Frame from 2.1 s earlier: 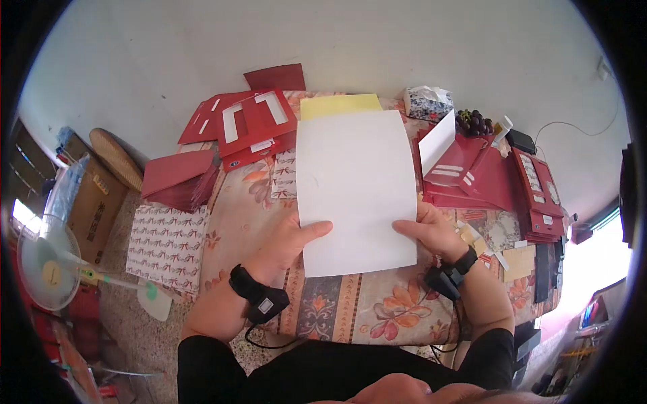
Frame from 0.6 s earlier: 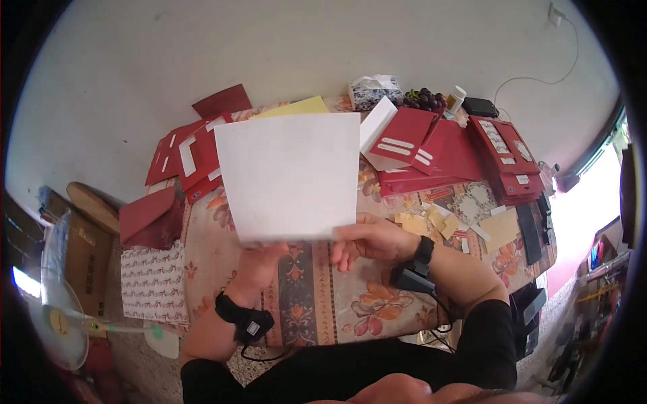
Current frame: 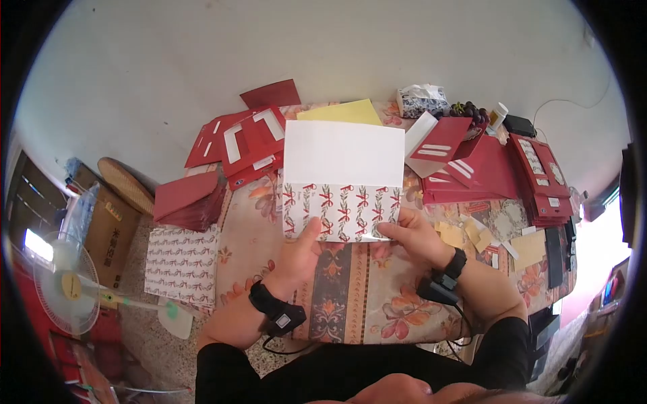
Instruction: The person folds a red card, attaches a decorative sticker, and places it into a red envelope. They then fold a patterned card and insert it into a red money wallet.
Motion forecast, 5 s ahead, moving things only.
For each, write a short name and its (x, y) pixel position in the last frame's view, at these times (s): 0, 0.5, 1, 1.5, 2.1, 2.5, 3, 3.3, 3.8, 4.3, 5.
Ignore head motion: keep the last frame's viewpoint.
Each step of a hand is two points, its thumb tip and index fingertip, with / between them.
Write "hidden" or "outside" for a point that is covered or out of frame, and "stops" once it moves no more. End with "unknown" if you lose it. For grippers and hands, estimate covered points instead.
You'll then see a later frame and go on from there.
white card with red bow pattern: (343, 184) (338, 205) (357, 224) (373, 256) (376, 271) (369, 254) (361, 272) (358, 262) (359, 255) (360, 251) (355, 260)
left hand: (315, 217)/(331, 208) (306, 215)/(309, 201) (326, 230)/(330, 217) (332, 247)/(342, 229) (356, 275)/(363, 270) (351, 261)/(352, 259) (361, 273)/(365, 268) (356, 258)/(364, 256) (361, 264)/(368, 256) (347, 239)/(355, 234) (340, 233)/(348, 234)
right hand: (382, 227)/(370, 223) (387, 241)/(376, 238) (396, 225)/(384, 208) (404, 222)/(391, 213) (404, 239)/(383, 234) (394, 216)/(391, 215) (382, 232)/(378, 232) (383, 236)/(376, 239) (393, 214)/(387, 225) (381, 230)/(382, 239) (373, 241)/(374, 249)

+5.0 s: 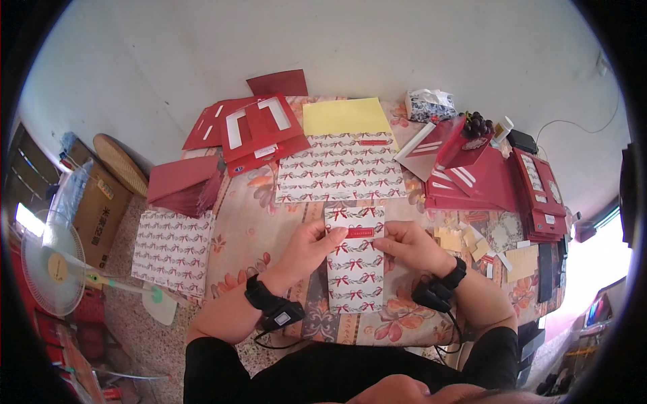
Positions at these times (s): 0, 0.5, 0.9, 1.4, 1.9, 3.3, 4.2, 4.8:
white card with red bow pattern: (356, 259) (358, 261) (355, 260) (346, 247) (347, 246) (351, 209) (352, 190) (533, 126)
left hand: (343, 230)/(350, 232) (341, 224)/(353, 228) (355, 244)/(361, 230) (334, 217)/(343, 212) (327, 213)/(339, 211) (345, 235)/(352, 234) (347, 243)/(349, 247) (323, 217)/(321, 193)
right hand: (375, 241)/(375, 249) (376, 242)/(380, 251) (374, 243)/(376, 254) (368, 259)/(366, 262) (371, 254)/(368, 258) (378, 238)/(373, 245) (383, 237)/(379, 232) (524, 159)/(521, 150)

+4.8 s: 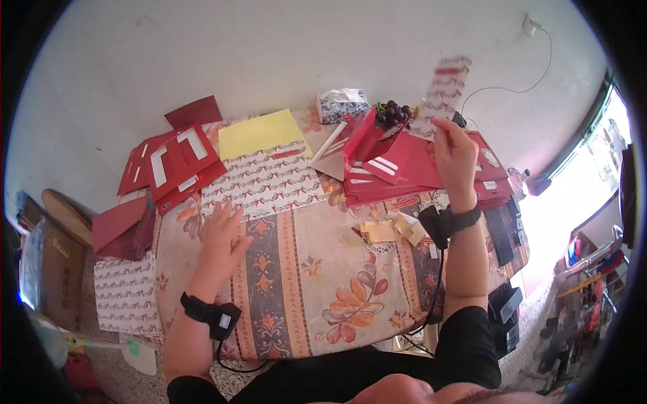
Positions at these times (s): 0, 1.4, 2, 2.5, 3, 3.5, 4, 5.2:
white card with red bow pattern: (441, 99) (412, 157) stops
white card with red bow pattern: (263, 184) (281, 196) (287, 214) (297, 214) (293, 205) (270, 187) (277, 194) (301, 253)
left hand: (247, 237)/(240, 214) (212, 224)/(224, 227) (263, 254)/(265, 234) (259, 254)/(266, 234) (262, 251)/(258, 219) (242, 232)/(245, 218) (257, 243)/(261, 227) (256, 252)/(262, 239)
right hand: (438, 134)/(434, 125) (318, 227)/(305, 210) (318, 236)/(306, 226) (319, 233)/(306, 225) (318, 233)/(306, 225) (328, 219)/(298, 210) (315, 217)/(308, 213) (324, 228)/(310, 219)

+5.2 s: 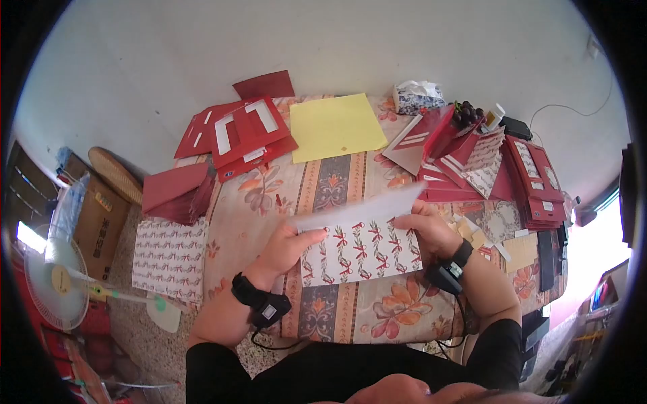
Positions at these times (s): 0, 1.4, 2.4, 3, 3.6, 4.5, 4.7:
white card with red bow pattern: (360, 240) (364, 274) (353, 256) (352, 242) (345, 239) (355, 215) (349, 210)
left hand: (323, 235)/(331, 222) (348, 268)/(346, 273) (342, 252)/(347, 250) (344, 243)/(350, 235) (338, 241)/(343, 232) (340, 246)/(345, 248) (338, 242)/(343, 244)
right hand: (396, 220)/(383, 209) (379, 233)/(377, 238) (389, 213)/(381, 230) (374, 231)/(373, 238) (369, 250)/(368, 257) (374, 229)/(373, 233) (370, 235)/(365, 237)

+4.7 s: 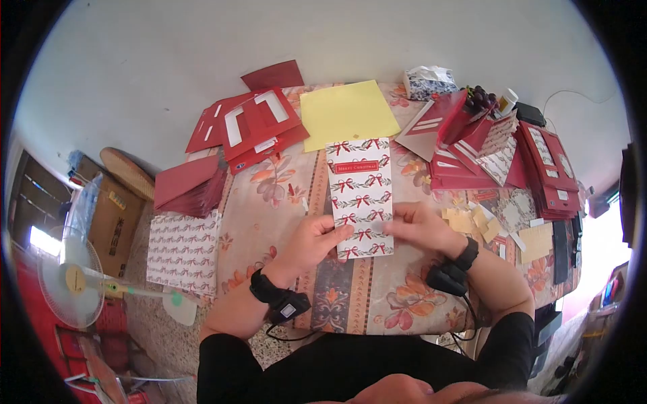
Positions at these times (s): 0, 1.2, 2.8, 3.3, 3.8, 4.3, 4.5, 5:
white card with red bow pattern: (361, 198) (362, 233) (494, 158) (498, 153) (500, 150) (500, 150) (500, 150) (497, 155)
right hand: (383, 224)/(378, 225) (388, 214)/(393, 223) (512, 153)/(516, 145) (503, 141)/(504, 131) (402, 238)/(398, 228) (417, 220)/(418, 212) (460, 168)/(469, 152) (507, 152)/(523, 133)

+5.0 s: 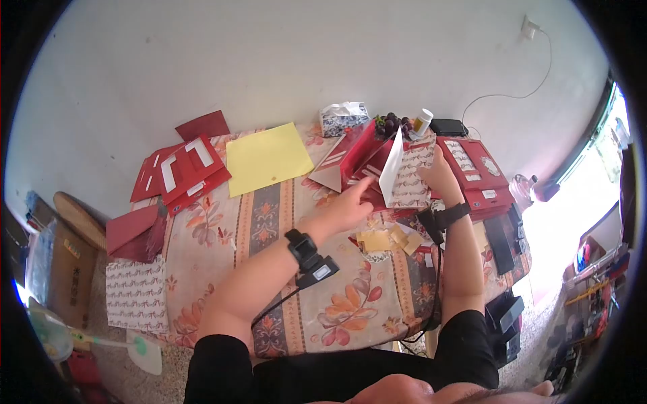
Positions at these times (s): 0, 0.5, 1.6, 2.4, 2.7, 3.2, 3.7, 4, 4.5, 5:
white card with red bow pattern: hidden (394, 178) (250, 202) (316, 217) (295, 228) (303, 237) (303, 230) (298, 230) (292, 227) (286, 225)
white card with red bow pattern: (409, 174) (421, 169) (264, 250) (271, 243) (259, 256) (299, 282) (304, 276) (302, 275) (296, 271) (291, 270)
left hand: (367, 203)/(372, 181) (377, 190)/(378, 175) (263, 258)/(264, 236) (259, 259)/(259, 221) (249, 266)/(264, 231) (280, 289)/(289, 249) (291, 280)/(288, 246) (288, 279)/(288, 247) (286, 276)/(287, 247) (280, 273)/(282, 246)
right hand: (420, 168)/(436, 147) (441, 173)/(452, 126) (331, 242)/(320, 209) (343, 239)/(316, 210) (322, 261)/(302, 202) (295, 271)/(300, 201) (292, 262)/(305, 194) (295, 273)/(303, 194) (305, 278)/(303, 195) (307, 253)/(298, 202)

